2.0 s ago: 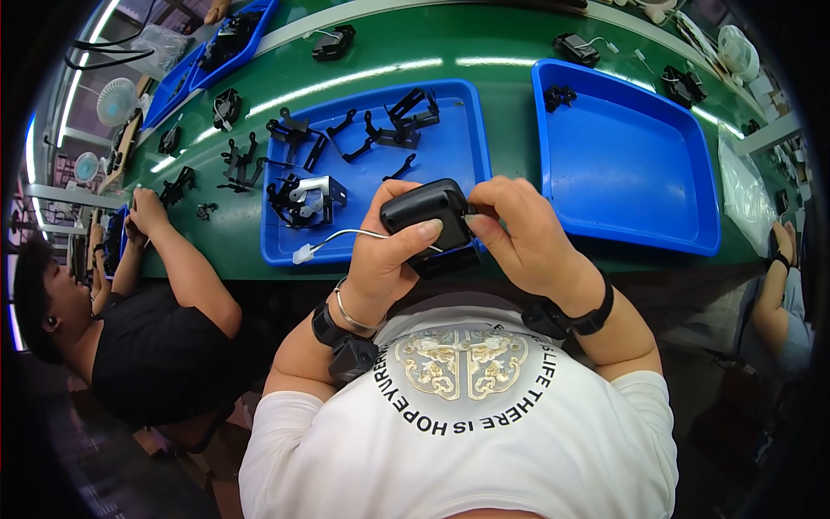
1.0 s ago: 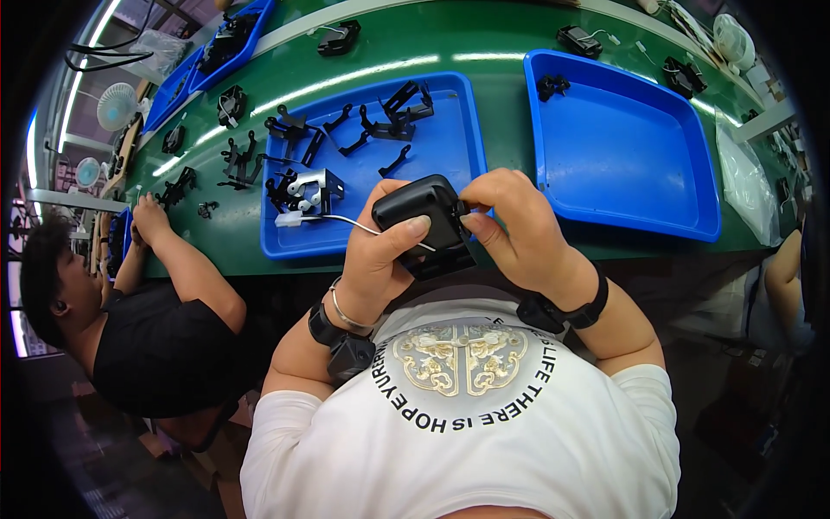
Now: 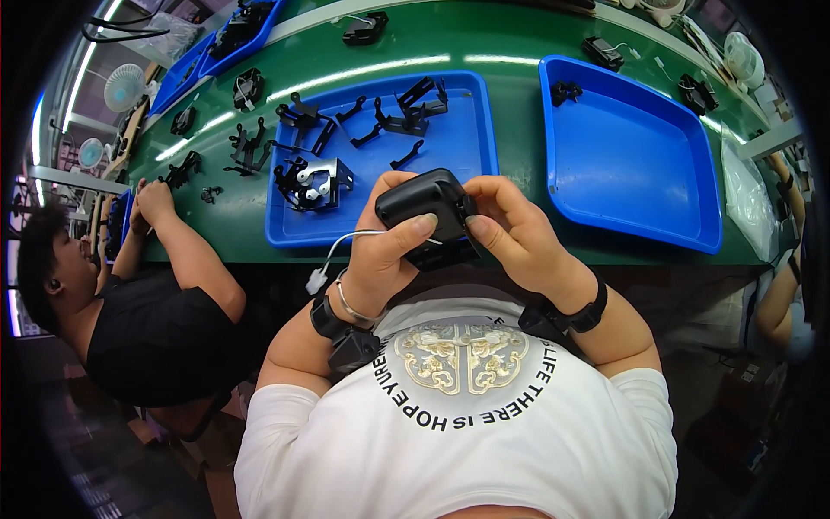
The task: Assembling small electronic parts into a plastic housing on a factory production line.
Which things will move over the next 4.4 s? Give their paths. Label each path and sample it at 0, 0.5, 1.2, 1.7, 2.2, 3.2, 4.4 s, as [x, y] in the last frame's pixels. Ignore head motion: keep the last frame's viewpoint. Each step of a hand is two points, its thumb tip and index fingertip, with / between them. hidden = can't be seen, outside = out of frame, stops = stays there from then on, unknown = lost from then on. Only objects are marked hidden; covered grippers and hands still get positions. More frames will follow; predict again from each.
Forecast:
black plastic housing with white cable: [423, 208] [433, 214] [443, 227] [432, 212] [432, 212] [422, 180] [410, 170]
black slotted U-shaped bracket: [445, 254] [456, 257] [458, 270] [454, 259] [454, 256] [441, 223] [428, 215]
black knob screw: [468, 205] [478, 208] [491, 223] [480, 212] [476, 208] [467, 166] [450, 162]
left hand: [431, 222]/[421, 182] [438, 231]/[426, 188] [456, 248]/[442, 202] [444, 233]/[430, 189] [442, 228]/[428, 185] [433, 188]/[413, 160] [414, 170]/[403, 147]
right hand: [467, 223]/[459, 196] [481, 226]/[482, 195] [485, 235]/[500, 223] [492, 219]/[504, 223] [473, 205]/[497, 217] [460, 166]/[475, 174] [463, 155]/[462, 146]

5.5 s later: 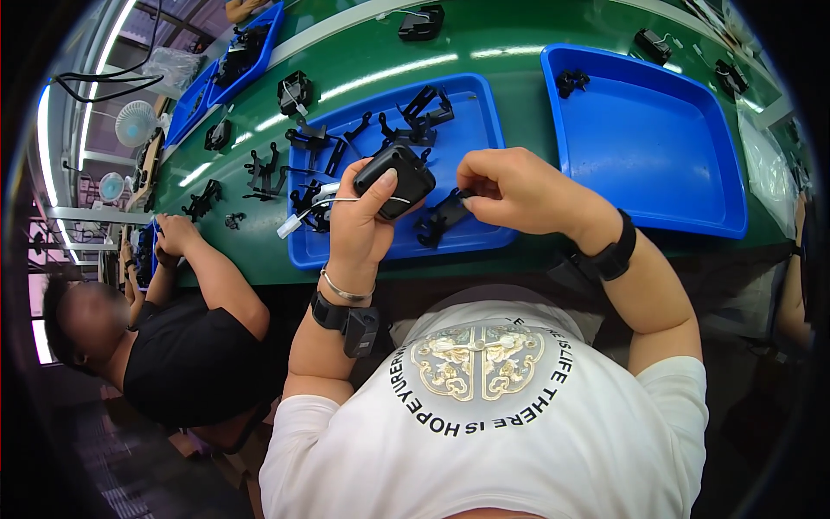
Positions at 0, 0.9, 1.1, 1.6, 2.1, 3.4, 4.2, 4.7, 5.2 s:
black plastic housing with white cable: [393, 180] [366, 205] [364, 202] [365, 204] [400, 190] [391, 201] [398, 222] [426, 224] [428, 227]
black slotted U-shaped bracket: [407, 178] [407, 178] [407, 178] [419, 180] [403, 253] [410, 247] [390, 270] [443, 272] [441, 278]
left hand: [388, 175]/[380, 161] [352, 204]/[349, 185] [349, 203]/[347, 185] [344, 204]/[349, 184] [361, 192]/[382, 170] [366, 219]/[375, 160] [369, 237]/[393, 177] [410, 247]/[416, 183] [422, 247]/[419, 191]
right hand: [474, 195]/[466, 181] [503, 193]/[493, 185] [446, 180]/[443, 174] [438, 179]/[444, 171] [458, 230]/[448, 231] [580, 152]/[576, 134] [596, 98]/[601, 95] [489, 252]/[477, 232] [471, 255]/[477, 225]

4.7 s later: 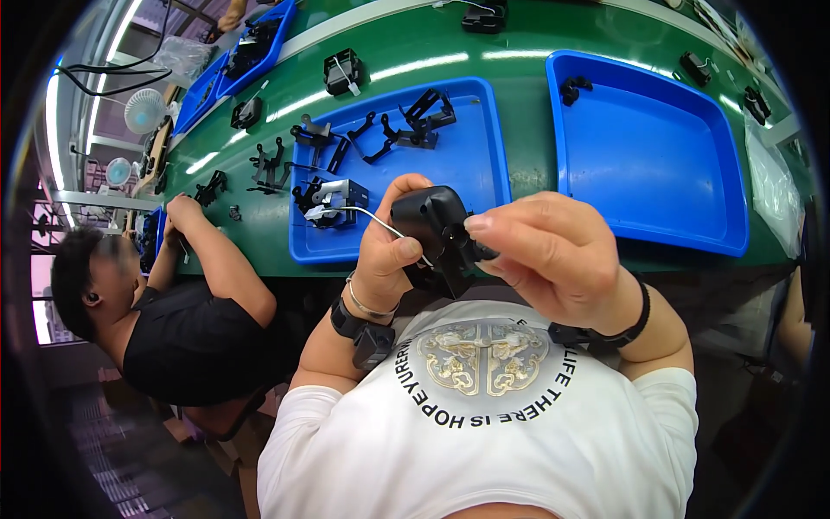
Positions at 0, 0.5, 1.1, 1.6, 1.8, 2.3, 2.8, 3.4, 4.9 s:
black plastic housing with white cable: [432, 223] [434, 226] [442, 223] [448, 216] [446, 211] [447, 213] [449, 213] [451, 217] hidden
black slotted U-shaped bracket: [447, 272] [447, 277] [448, 277] [458, 268] [457, 264] [456, 263] [458, 265] [460, 258] hidden
black knob screw: [480, 247] [475, 242] [489, 233] [495, 220] [490, 212] [496, 213] [495, 212] [496, 218] [490, 218]
left hand: [415, 246]/[424, 181] [428, 246]/[427, 190] [455, 248]/[437, 187] [465, 240]/[444, 180] [462, 231]/[441, 177] [460, 230]/[443, 181] [463, 232]/[442, 183] [468, 238]/[442, 186] unknown
right hand: [494, 255]/[482, 234] [476, 256]/[483, 227] [477, 252]/[504, 226] [490, 210]/[503, 215] [495, 207]/[498, 206] [504, 223]/[499, 205] [499, 218]/[502, 201] [497, 203]/[510, 214] [491, 216]/[499, 210]

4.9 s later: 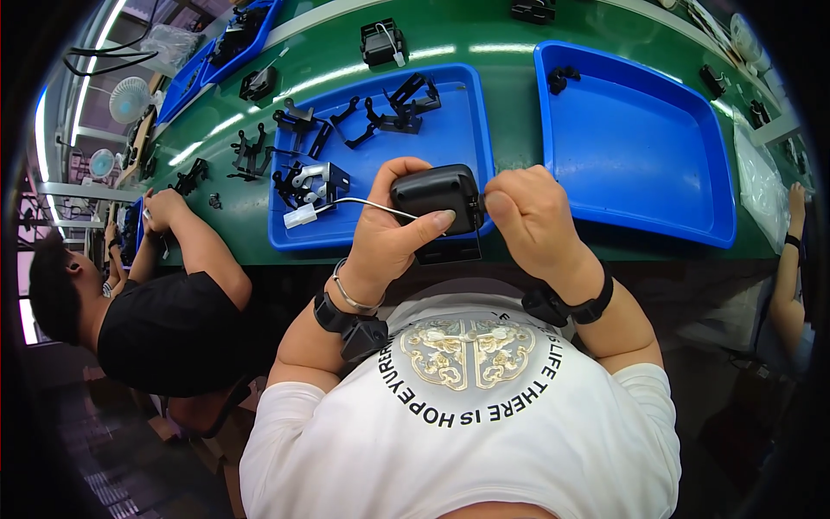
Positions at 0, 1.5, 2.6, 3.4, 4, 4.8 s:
black plastic housing with white cable: hidden [436, 204] [429, 200] [426, 186] [441, 178] [650, 157]
black slotted U-shaped bracket: hidden [466, 247] [444, 239] [436, 238] [437, 229] [633, 171]
black knob screw: [481, 204] hidden [474, 183] hidden hidden hidden
right hand: [482, 201]/[490, 196] [483, 177]/[492, 205] [480, 197]/[487, 187] [464, 183]/[476, 186] [463, 176]/[465, 168] [666, 176]/[668, 162]

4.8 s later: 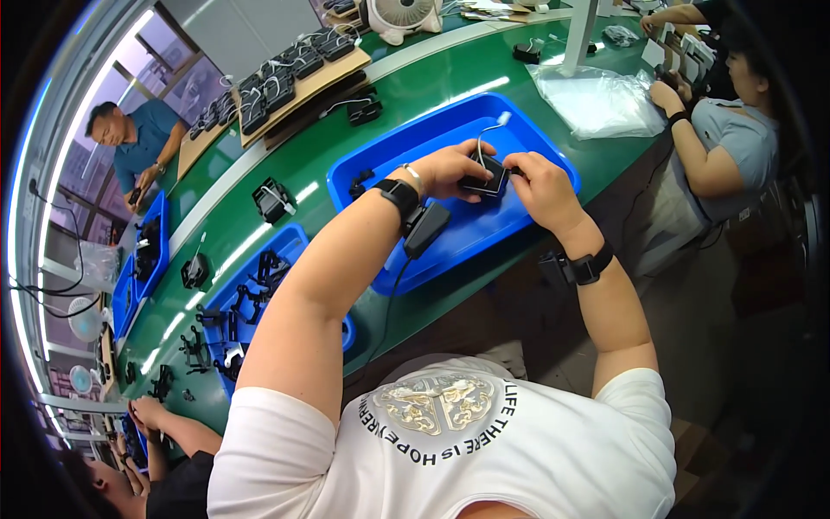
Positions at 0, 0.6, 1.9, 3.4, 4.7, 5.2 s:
black plastic housing with white cable: [482, 176] [461, 175] [430, 187] stops
black slotted U-shaped bracket: [490, 192] [468, 182] [292, 334] [275, 314] [309, 304] [313, 305]
black knob screw: hidden hidden [279, 317] hidden [305, 272] [304, 273]
left hand: [490, 172]/[494, 152] [461, 160]/[451, 138] [285, 312]/[304, 300] [260, 305]/[255, 292] [304, 305]/[294, 294] [302, 306]/[301, 299]
right hand: [516, 173]/[510, 162] [484, 170]/[478, 159] [307, 317]/[308, 319] [282, 140]/[293, 133] [266, 76]/[277, 67] [305, 323]/[286, 268]

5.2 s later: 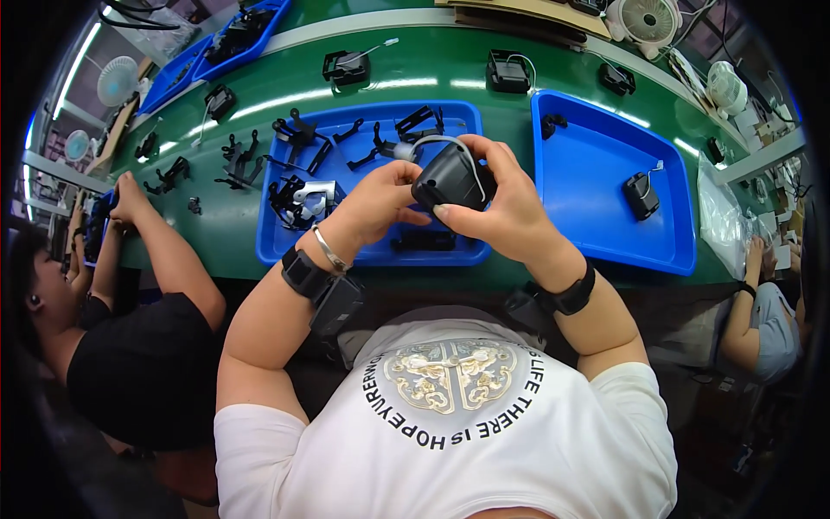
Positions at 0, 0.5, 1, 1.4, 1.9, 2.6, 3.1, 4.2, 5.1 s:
black slotted U-shaped bracket: [439, 197] [435, 200] [431, 203] [431, 233] [428, 243] [411, 250] [421, 258] [425, 252] [427, 251]
black knob screw: [454, 159] [446, 159] [438, 159] [425, 167] [429, 173] [435, 196] [449, 215] stops
black plastic housing with white cable: [453, 184] [387, 222] [355, 200] [378, 194] [401, 206] [392, 206] [407, 212] [413, 209] [413, 209]
left hand: [430, 189]/[430, 181] [397, 226]/[390, 188] [346, 196]/[347, 173] [379, 191]/[367, 167] [409, 201]/[391, 172] [407, 214]/[376, 172] [422, 226]/[395, 177] [428, 222]/[404, 174] [429, 225]/[404, 177]
right hand: [446, 212]/[461, 142] [398, 256]/[392, 166] [447, 169]/[458, 164] [452, 189]/[459, 193] [450, 200]/[458, 205] [446, 224]/[453, 209] [453, 214]/[455, 211] [455, 217]/[457, 211] [451, 209]/[458, 210]

